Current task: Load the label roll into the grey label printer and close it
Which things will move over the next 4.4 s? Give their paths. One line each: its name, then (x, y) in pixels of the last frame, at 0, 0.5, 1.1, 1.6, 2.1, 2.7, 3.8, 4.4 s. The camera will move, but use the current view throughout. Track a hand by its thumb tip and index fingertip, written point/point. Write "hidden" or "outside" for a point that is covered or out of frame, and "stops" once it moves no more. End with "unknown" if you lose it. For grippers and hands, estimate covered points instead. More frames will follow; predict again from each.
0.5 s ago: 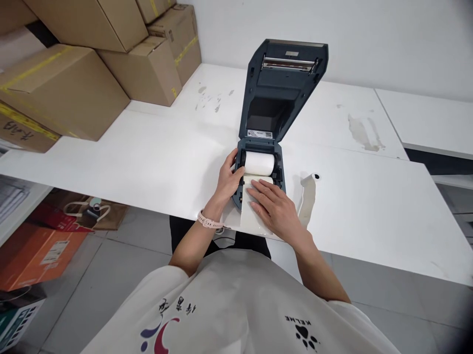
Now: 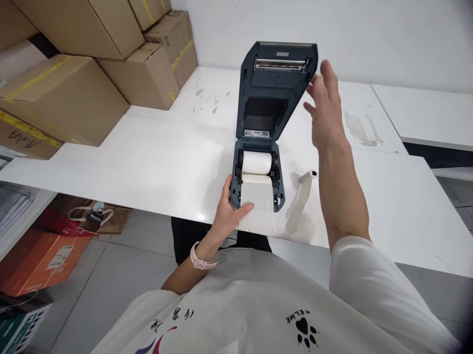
grey label printer: (259, 138) (263, 166) (259, 172) (258, 169) (260, 170) (260, 171) (263, 141) (259, 138)
left hand: (253, 202)/(232, 174) (232, 189)/(218, 169) (244, 184)/(234, 166) (242, 213)/(239, 222) (257, 218)/(251, 227) (232, 206)/(231, 207) (244, 164)/(230, 141) (240, 171)/(237, 147)
right hand: (317, 79)/(312, 65) (297, 162)/(281, 142) (273, 185)/(280, 166) (273, 185)/(281, 166) (274, 185)/(281, 165) (264, 178)/(287, 148) (308, 129)/(317, 90) (282, 123)/(295, 90)

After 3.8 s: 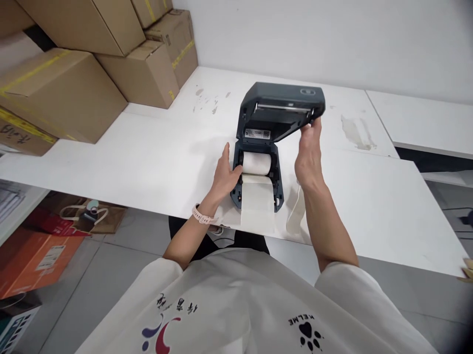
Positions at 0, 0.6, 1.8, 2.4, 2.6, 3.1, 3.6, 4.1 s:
large white label roll: (256, 164) (256, 164) (302, 148) stops
small white label roll: (308, 177) (308, 177) (308, 177) (319, 169) (261, 155) (250, 170) stops
right hand: (309, 132)/(318, 95) (284, 126)/(296, 94) (298, 152)/(305, 135) (314, 175)/(301, 165) (265, 161)/(258, 152) (257, 188)/(247, 181) (253, 206)/(251, 197) (254, 208)/(247, 199)

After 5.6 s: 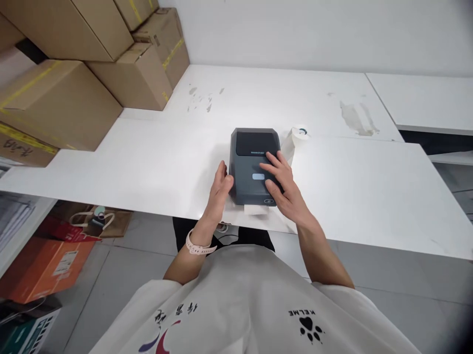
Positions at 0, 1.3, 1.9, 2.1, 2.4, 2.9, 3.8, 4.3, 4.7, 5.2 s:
grey label printer: (256, 166) (260, 159) (254, 130) stops
large white label roll: (299, 137) (299, 137) (299, 137) (299, 137) (299, 137) (299, 137) (265, 148) (250, 160) stops
small white label roll: hidden (255, 183) (255, 183) (250, 165) (253, 167) (308, 160) (305, 163) stops
left hand: (232, 176)/(223, 161) (220, 177)/(220, 167) (242, 164)/(233, 142) (237, 168)/(230, 142) (236, 168)/(229, 140) (237, 168)/(229, 141) (235, 169)/(229, 141) (235, 169)/(228, 143) (235, 166)/(232, 143) (246, 177)/(229, 156)
right hand: (270, 181)/(262, 164) (300, 187)/(301, 153) (270, 119)/(267, 100) (250, 158)/(246, 160) (257, 171)/(243, 164) (310, 165)/(310, 155) (267, 159)/(258, 138) (243, 171)/(238, 156) (247, 206)/(238, 189) (279, 157)/(273, 142)

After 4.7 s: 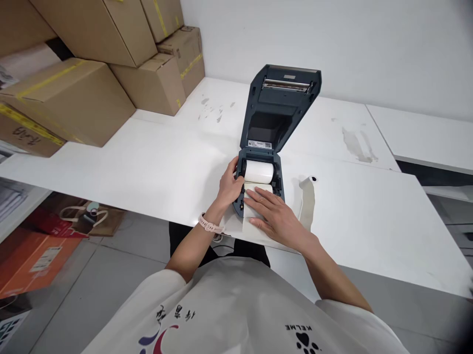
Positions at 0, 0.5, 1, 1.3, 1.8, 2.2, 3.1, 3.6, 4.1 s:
grey label printer: (262, 148) (262, 148) (267, 162) (263, 179) (262, 180) (262, 180) (264, 181) (264, 182) (265, 149)
left hand: (241, 178)/(240, 155) (252, 190)/(237, 167) (235, 192)/(226, 177) (244, 185)/(231, 172) (249, 194)/(241, 177) (258, 229)/(251, 246) (237, 189)/(239, 172) (234, 202)/(234, 181) (242, 176)/(236, 156)
right hand: (251, 219)/(243, 201) (289, 176)/(284, 160) (341, 136)/(298, 135) (278, 196)/(291, 173) (273, 200)/(285, 178) (273, 200)/(286, 178) (290, 209)/(291, 175) (297, 210)/(293, 185) (320, 95)/(335, 60)

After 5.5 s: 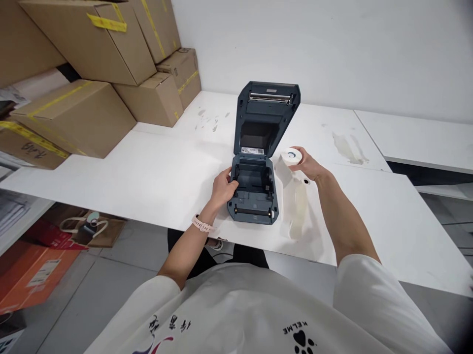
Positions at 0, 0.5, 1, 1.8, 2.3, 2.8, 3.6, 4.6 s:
grey label printer: (255, 154) (255, 154) (255, 154) (255, 154) (255, 154) (258, 175) (254, 186) (255, 185)
small white label roll: (303, 184) (300, 185) (247, 183) (246, 181) (252, 192) stops
left hand: (234, 184)/(239, 169) (235, 184)/(239, 168) (235, 184)/(238, 170) (244, 180)/(239, 165) (252, 206)/(230, 178) (227, 194)/(221, 181) (234, 218)/(226, 206) (242, 221)/(243, 237)
right hand: (286, 168)/(289, 149) (303, 191)/(296, 182) (250, 182)/(243, 177) (247, 211)/(239, 204) (292, 155)/(295, 137) (304, 160)/(277, 159) (266, 197)/(282, 178) (257, 190)/(279, 166)

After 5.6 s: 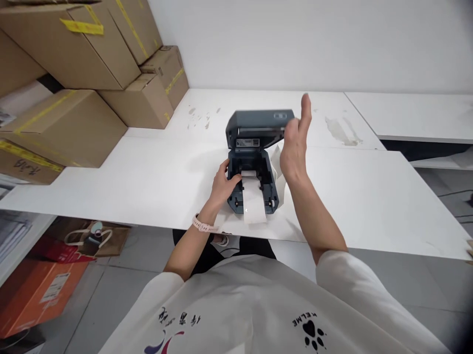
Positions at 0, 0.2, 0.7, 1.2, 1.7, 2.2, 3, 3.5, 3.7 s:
large white label roll: (276, 157) (276, 157) (276, 157) (276, 157) (276, 157) (281, 136) (243, 170) stops
small white label roll: (249, 176) (249, 176) (247, 175) (320, 173) (298, 173) stops
right hand: (291, 120)/(303, 90) (283, 81)/(297, 65) (247, 175)/(240, 176) (318, 179)/(314, 171) (296, 160)/(293, 142) (272, 158)/(270, 151) (246, 206)/(239, 191) (240, 212)/(236, 195) (240, 213)/(237, 196)

